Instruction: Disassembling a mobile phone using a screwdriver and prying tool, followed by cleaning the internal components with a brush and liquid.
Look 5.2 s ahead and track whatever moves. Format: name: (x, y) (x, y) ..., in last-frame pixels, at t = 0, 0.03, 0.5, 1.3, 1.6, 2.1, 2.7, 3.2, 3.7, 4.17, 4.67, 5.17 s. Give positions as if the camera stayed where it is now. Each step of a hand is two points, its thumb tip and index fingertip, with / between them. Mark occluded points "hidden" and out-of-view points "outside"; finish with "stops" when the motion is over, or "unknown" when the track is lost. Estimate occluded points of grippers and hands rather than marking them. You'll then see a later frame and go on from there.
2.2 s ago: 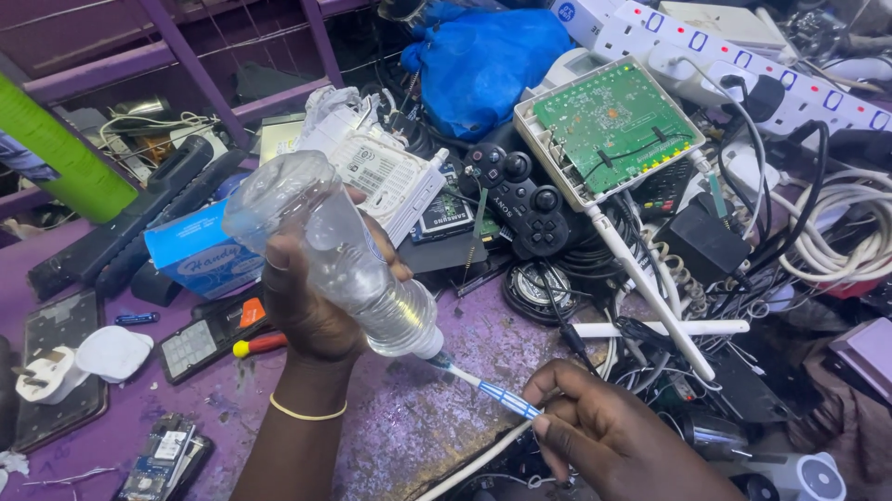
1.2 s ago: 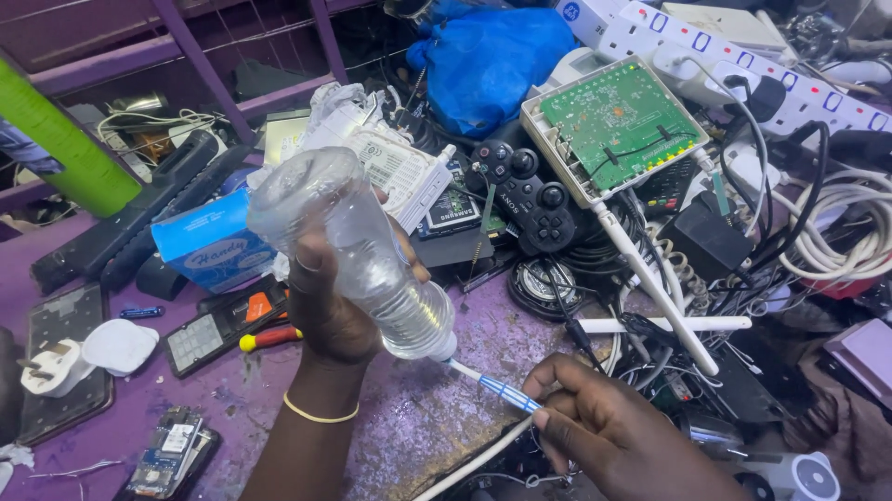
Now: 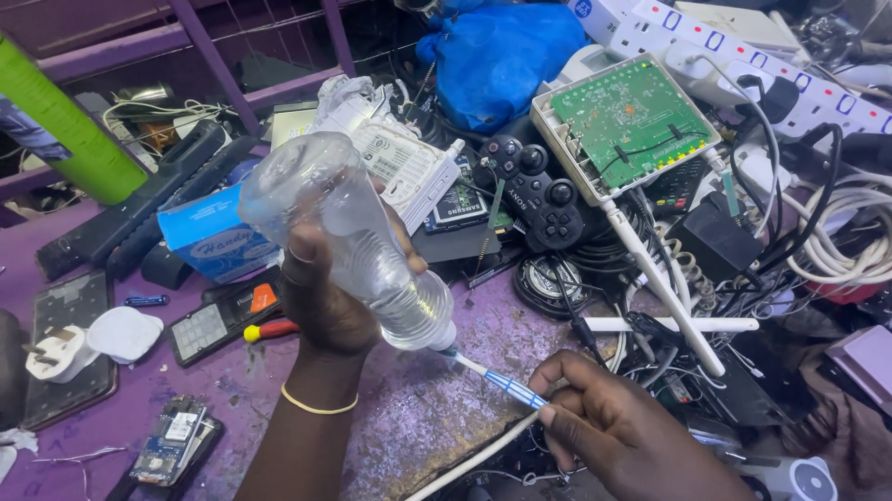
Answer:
clear plastic bottle with white cap: (348, 242) (348, 242) (349, 242) (350, 246) (347, 244) (354, 247) (351, 247) (353, 248) (368, 250) (270, 301) (276, 370) (282, 430)
blue and white toothbrush: (510, 387) (510, 387) (510, 388) (507, 392) (511, 390) (509, 390) (506, 389) (507, 388) (508, 389) (592, 381) (681, 434) (575, 431)
left hand: (305, 237)/(380, 188) (303, 237)/(380, 189) (306, 232)/(379, 189) (309, 231)/(378, 188) (299, 226)/(376, 189) (311, 233)/(377, 188) (310, 232)/(381, 193) (323, 235)/(377, 187) (353, 250)/(357, 158) (115, 305)/(197, 218) unknown
right hand: (538, 410)/(530, 411) (538, 410)/(530, 410) (536, 411)/(528, 413) (533, 410)/(525, 417) (536, 410)/(528, 416) (532, 411)/(527, 417) (527, 411)/(521, 412) (530, 411)/(522, 413) (530, 413)/(523, 416) (648, 413)/(615, 404) (686, 490)/(685, 460) (625, 477)/(608, 477)

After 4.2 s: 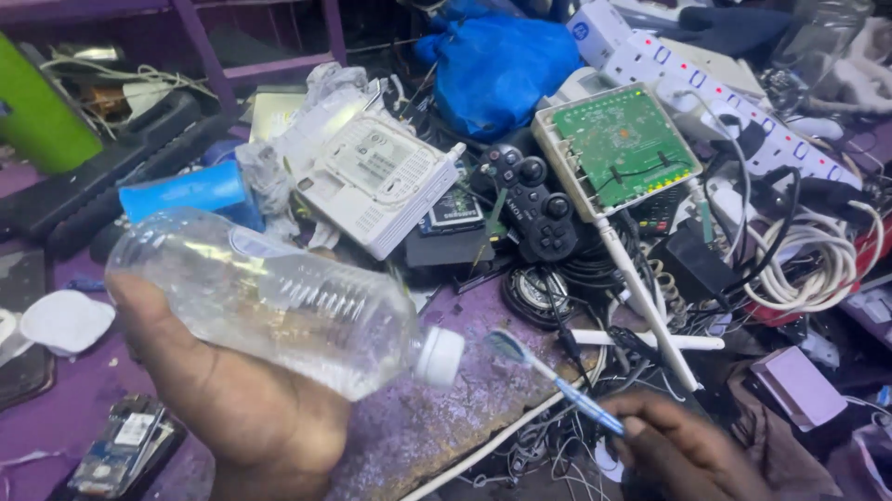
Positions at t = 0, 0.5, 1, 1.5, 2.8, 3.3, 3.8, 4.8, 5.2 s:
clear plastic bottle with white cap: (276, 302) (273, 377) (270, 443) (267, 500) (242, 409) (313, 422) (334, 435) (656, 241) (572, 226)
blue and white toothbrush: (573, 394) (653, 447) (552, 443) (596, 419) (521, 424) hidden hidden (443, 402) (457, 391)
right hand: (626, 427)/(593, 417) outside/(656, 472) (601, 489)/(582, 489) (617, 498)/outside (558, 470)/(551, 430) unknown

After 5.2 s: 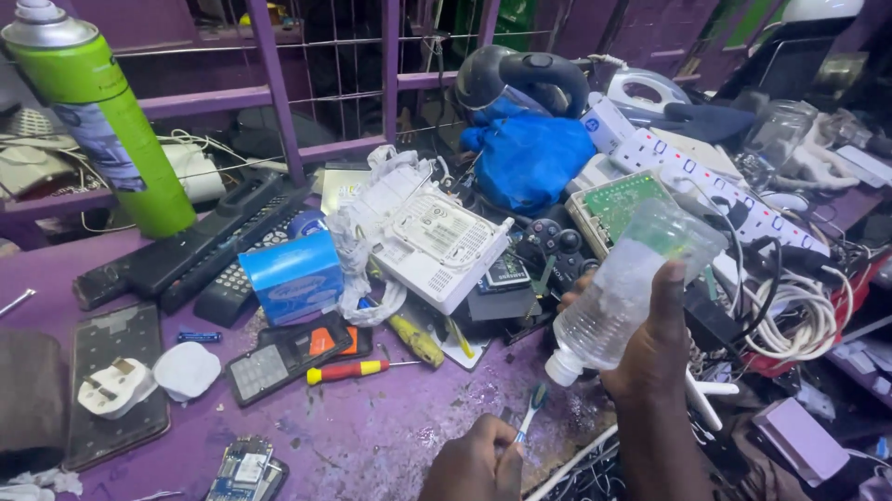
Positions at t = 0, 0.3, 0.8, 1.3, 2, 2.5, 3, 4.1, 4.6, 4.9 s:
clear plastic bottle with white cap: (631, 289) (621, 299) (618, 297) (624, 298) (619, 299) (597, 309) (608, 308) (521, 457) (516, 417) (520, 415)
blue and white toothbrush: (524, 429) (526, 422) (528, 422) (528, 423) (529, 425) (530, 434) (530, 436) (492, 419) (473, 405) (474, 399)
left hand: (518, 444)/(513, 443) (524, 441)/(510, 457) (528, 445)/(511, 458) (529, 447)/(513, 459) (531, 450)/(515, 458) (529, 452)/(521, 468) (528, 454)/(519, 465) (547, 481)/(489, 398) (525, 457)/(478, 400) (511, 451)/(480, 403)
right hand: (677, 273)/(620, 247) (646, 291)/(607, 267) (658, 285)/(608, 267) (664, 279)/(613, 268) (616, 310)/(615, 288) (593, 324)/(586, 296) (600, 322)/(606, 300) (543, 474)/(516, 434) (522, 394)/(561, 386) (556, 424)/(550, 396)

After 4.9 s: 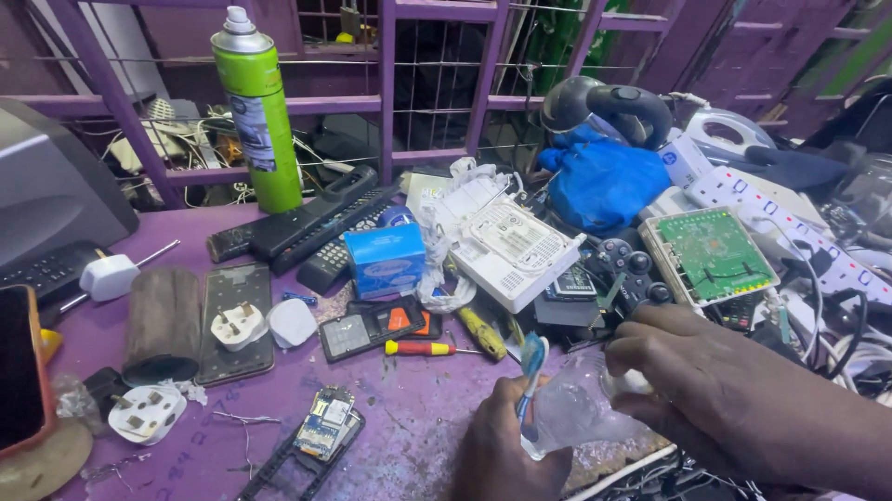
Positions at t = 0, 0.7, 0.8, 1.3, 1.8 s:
left hand: (561, 439)/(535, 392) (561, 446)/(529, 382) (559, 441)/(526, 373) (561, 446)/(537, 378) (560, 448)/(536, 373)
right hand: (619, 402)/(615, 379) (604, 432)/(590, 340) (601, 400)/(638, 375) (625, 418)/(574, 304) (616, 424)/(644, 427)

